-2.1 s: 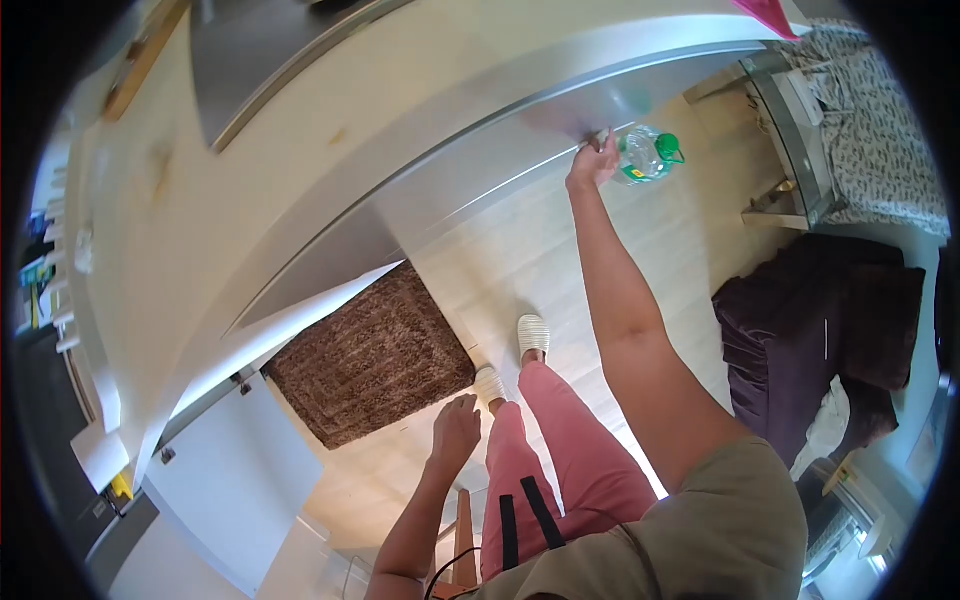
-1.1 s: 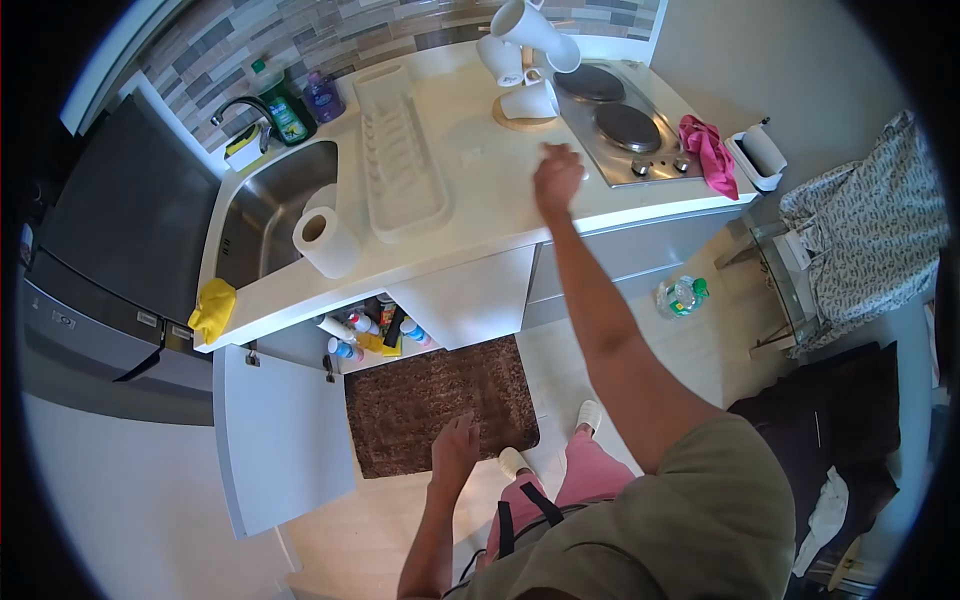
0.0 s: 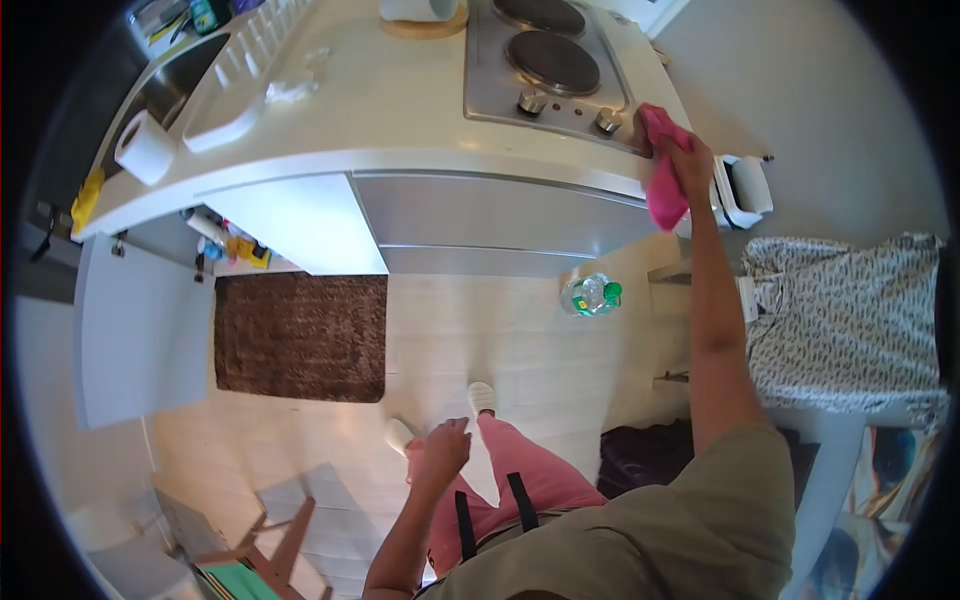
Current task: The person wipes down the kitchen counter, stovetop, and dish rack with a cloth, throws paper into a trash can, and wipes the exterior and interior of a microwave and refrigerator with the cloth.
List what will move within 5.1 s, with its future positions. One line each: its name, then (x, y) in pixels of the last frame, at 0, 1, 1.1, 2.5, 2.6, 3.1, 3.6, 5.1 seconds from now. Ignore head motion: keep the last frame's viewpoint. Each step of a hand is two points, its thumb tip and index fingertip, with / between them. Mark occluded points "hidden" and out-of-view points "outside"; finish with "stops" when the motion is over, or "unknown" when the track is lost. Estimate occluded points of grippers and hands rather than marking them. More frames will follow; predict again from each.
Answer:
pink cloth: (663, 168) (557, 203) (500, 203) (569, 250) (555, 251) (408, 257) (601, 256) (382, 160)
left hand: (468, 433)/(465, 418) (524, 451)/(517, 446) (529, 429)/(521, 426) (518, 332)/(513, 326) (515, 331)/(510, 326) (471, 319)/(464, 315) (509, 302)/(502, 296) outside
right hand: (662, 134)/(676, 128) (562, 232)/(536, 226) (509, 233)/(479, 233) (561, 270)/(558, 263) (544, 271)/(537, 264) (410, 275)/(394, 267) (594, 262)/(586, 259) (433, 128)/(415, 96)

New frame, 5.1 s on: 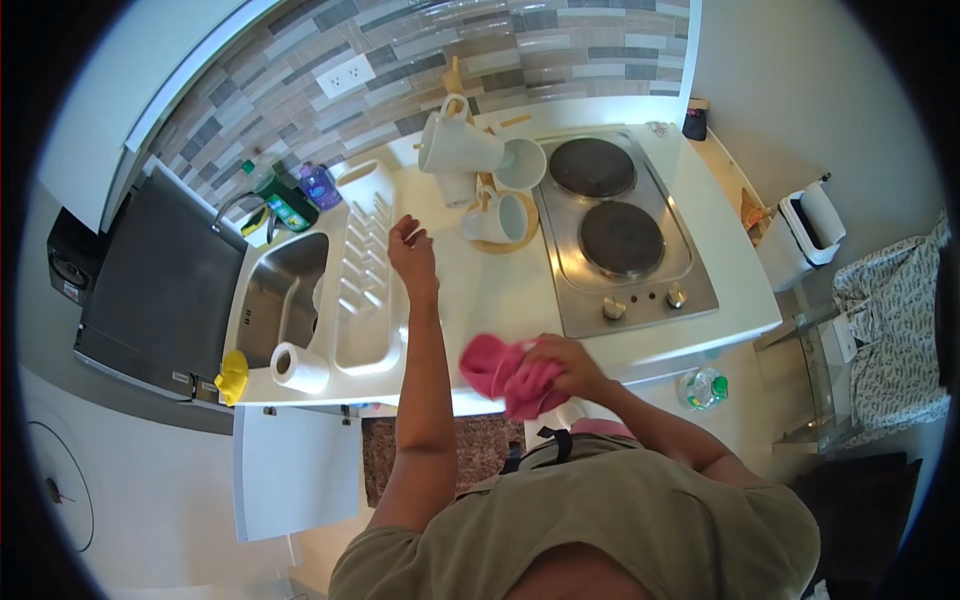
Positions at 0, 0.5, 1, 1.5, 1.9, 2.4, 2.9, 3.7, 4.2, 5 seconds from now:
pink cloth: (510, 375) (649, 157) (551, 112) (505, 150) (457, 162) (442, 180) (477, 169) (531, 116) (456, 137) (539, 203)
wooden mug tree with white mugs: (483, 172) (477, 164) (480, 152) (477, 144) (471, 140) (467, 143) (453, 163) (451, 177) (449, 187) (440, 150)
left hand: (423, 229)/(415, 213) (453, 72)/(457, 63) (465, 73)/(476, 80) (455, 82)/(464, 87) (444, 103)/(450, 103) (441, 104)/(438, 114) (436, 118)/(438, 121) (445, 113)/(436, 122) (445, 113)/(434, 123) (417, 76)/(421, 80)
right hand: (546, 377)/(527, 358) (663, 146)/(672, 130) (556, 101)/(557, 86) (492, 166)/(493, 146) (452, 172)/(441, 158) (436, 196)/(423, 185) (479, 164)/(457, 166) (525, 128)/(510, 124) (443, 153)/(441, 151) (543, 215)/(524, 219)

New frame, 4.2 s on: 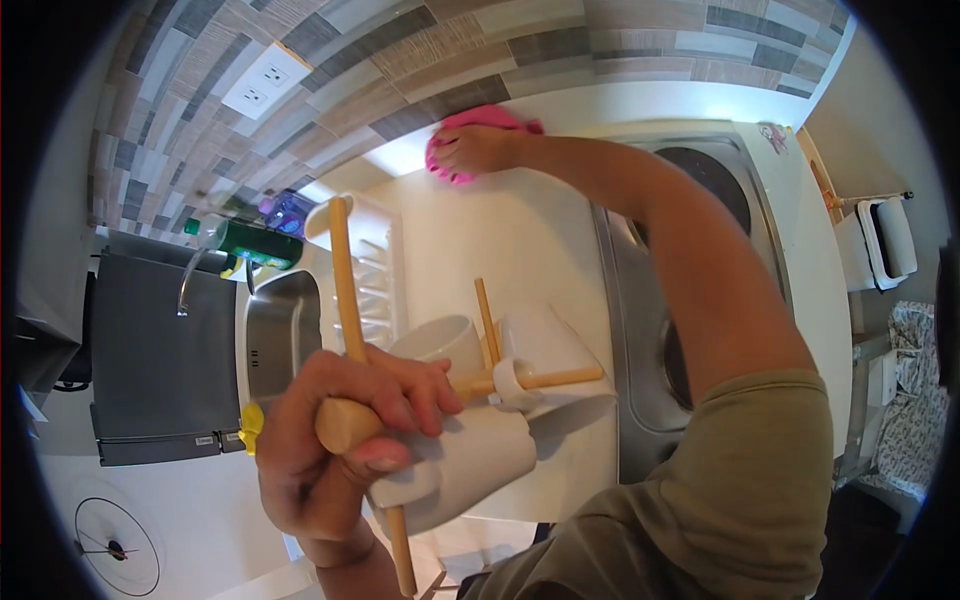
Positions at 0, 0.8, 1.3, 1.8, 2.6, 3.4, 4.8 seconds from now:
pink cloth: (474, 138) (611, 284) (561, 430) (539, 339) (551, 451) (551, 451) (799, 294)
crumpled white paper wad: (445, 457) (445, 457) (445, 457) (445, 457) (399, 499) (718, 507) hidden
small white paper scrap: (450, 403) (450, 403) (450, 403) (450, 403) (454, 425) hidden hidden
wooden mug tree with white mugs: (462, 408) (439, 236) (455, 178) (444, 174) stops
white paper roll: (306, 479) (306, 479) (306, 479) (306, 479) (306, 479) (334, 507) hidden
left hand: (410, 456)/(392, 401) (333, 130)/(351, 134) (369, 44)/(376, 53) (233, 172)/(255, 143) (390, 510)/(385, 508) (335, 530)/(300, 516) (633, 421)/(593, 407)
right hand: (454, 164)/(451, 160) (616, 315)/(587, 324) (562, 452)/(524, 464) (520, 340)/(491, 318) (432, 430)/(428, 409) (702, 519)/(724, 497) (805, 293)/(810, 264)

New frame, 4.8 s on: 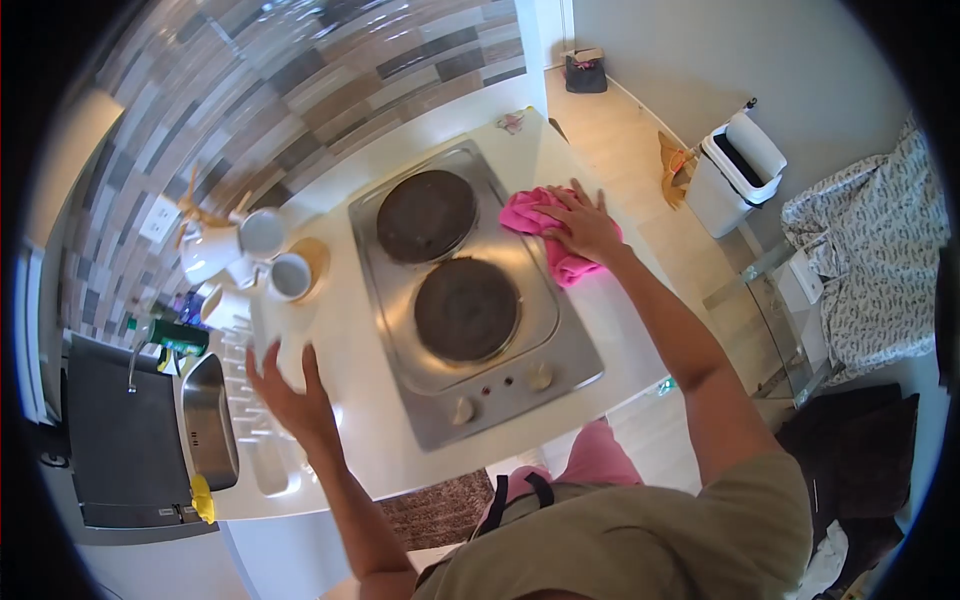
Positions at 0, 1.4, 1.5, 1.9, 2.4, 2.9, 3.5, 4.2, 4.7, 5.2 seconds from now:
pink cloth: (555, 232) (520, 128) (509, 139) (582, 223) (683, 365) (531, 162) (381, 143) (524, 106) (505, 89) (334, 184)
keys with pink keychain: (510, 122) (419, 161) (430, 189) (422, 299) (465, 464) (435, 455) (408, 496) (412, 438) (410, 479) (397, 518)
left hand: (309, 345)/(274, 335) (418, 141)/(405, 132) (420, 166)/(410, 153) (411, 284)/(396, 258) (452, 476)/(437, 447) (414, 457)/(395, 433) (390, 500)/(368, 485) (386, 439)/(369, 423) (383, 493)/(367, 477) (374, 529)/(360, 517)
right hand: (546, 227)/(541, 201) (500, 114)/(491, 106) (483, 133)/(476, 124) (560, 230)/(542, 223) (682, 362)/(670, 333) (526, 161)/(512, 152) (382, 166)/(370, 169) (524, 116)/(511, 114) (488, 76)/(538, 60) (322, 205)/(306, 202)

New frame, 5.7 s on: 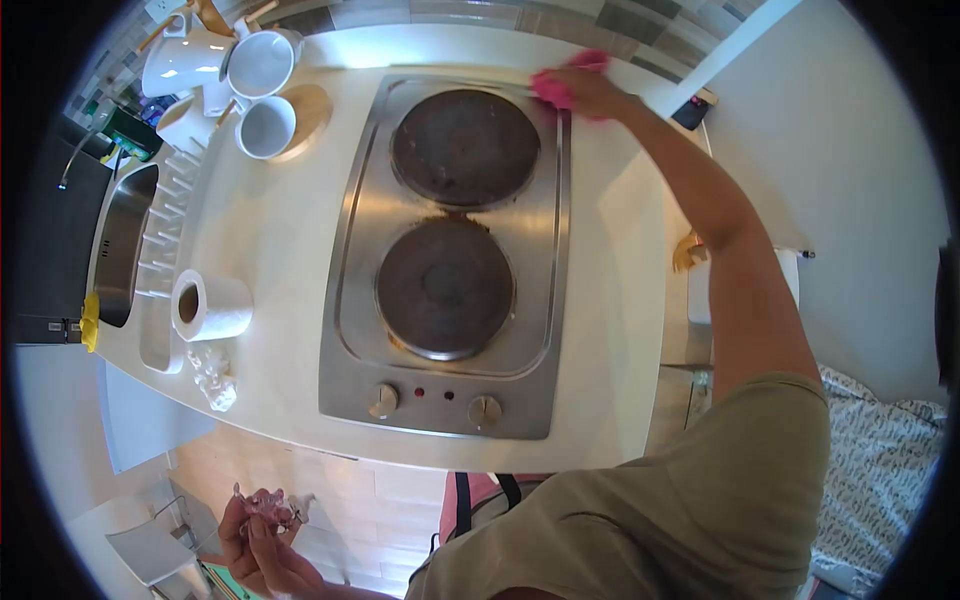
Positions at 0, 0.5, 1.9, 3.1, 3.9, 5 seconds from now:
pink cloth: (570, 84) (615, 299) (617, 330) (621, 187) (649, 136) (650, 138)
keys with pink keychain: (270, 510) (301, 545) (299, 584) (438, 357) (684, 95) (658, 81)
left hand: (247, 518)/(228, 488) (276, 555)/(262, 533) (280, 596)/(270, 579) (411, 346)/(413, 292) (699, 98)/(692, 92) (673, 81)/(669, 77)
right hand: (565, 97)/(538, 76) (607, 339)/(587, 299) (578, 341)/(607, 295) (607, 209)/(597, 183) (638, 125)/(651, 121) (643, 128)/(650, 124)

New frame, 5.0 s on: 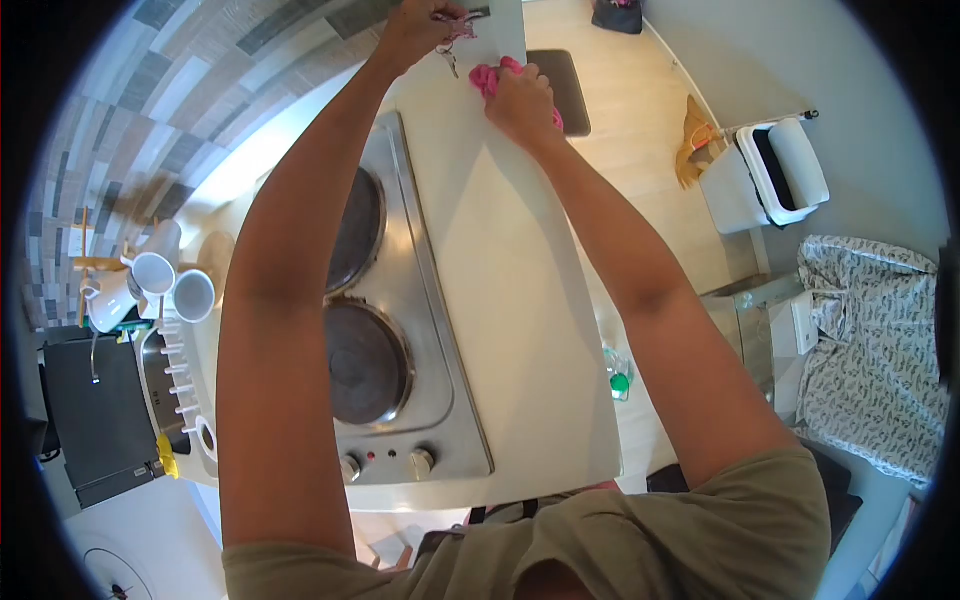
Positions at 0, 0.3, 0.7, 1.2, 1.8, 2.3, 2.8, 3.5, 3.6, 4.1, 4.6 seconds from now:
pink cloth: (507, 90) (554, 253) (472, 209) (487, 520) (505, 485) (332, 547) (276, 319) (318, 459) (293, 407) (334, 155) (447, 150)
keys with pink keychain: (454, 33) (466, 82) (465, 81) (465, 79) (465, 79) (465, 79) (465, 79) (465, 79) (465, 79) (465, 79) hidden
left hand: (463, 21)/(462, 19) (467, 74)/(470, 65) (439, 141)/(458, 99) (264, 532)/(255, 527) outside/(316, 597) outside (326, 581)/(320, 574) (300, 560)/(295, 552) (298, 558)/(293, 550) (293, 537)/(287, 530) (287, 532)/(281, 523)
right hand: (490, 87)/(498, 75) (535, 270)/(530, 242) (442, 244)/(440, 204) (469, 525)/(468, 497) (478, 488)/(456, 458) (306, 543)/(287, 532) (250, 318)/(251, 295) (290, 448)/(289, 425) (261, 397)/(251, 363) (309, 150)/(304, 147) (406, 140)/(410, 119)

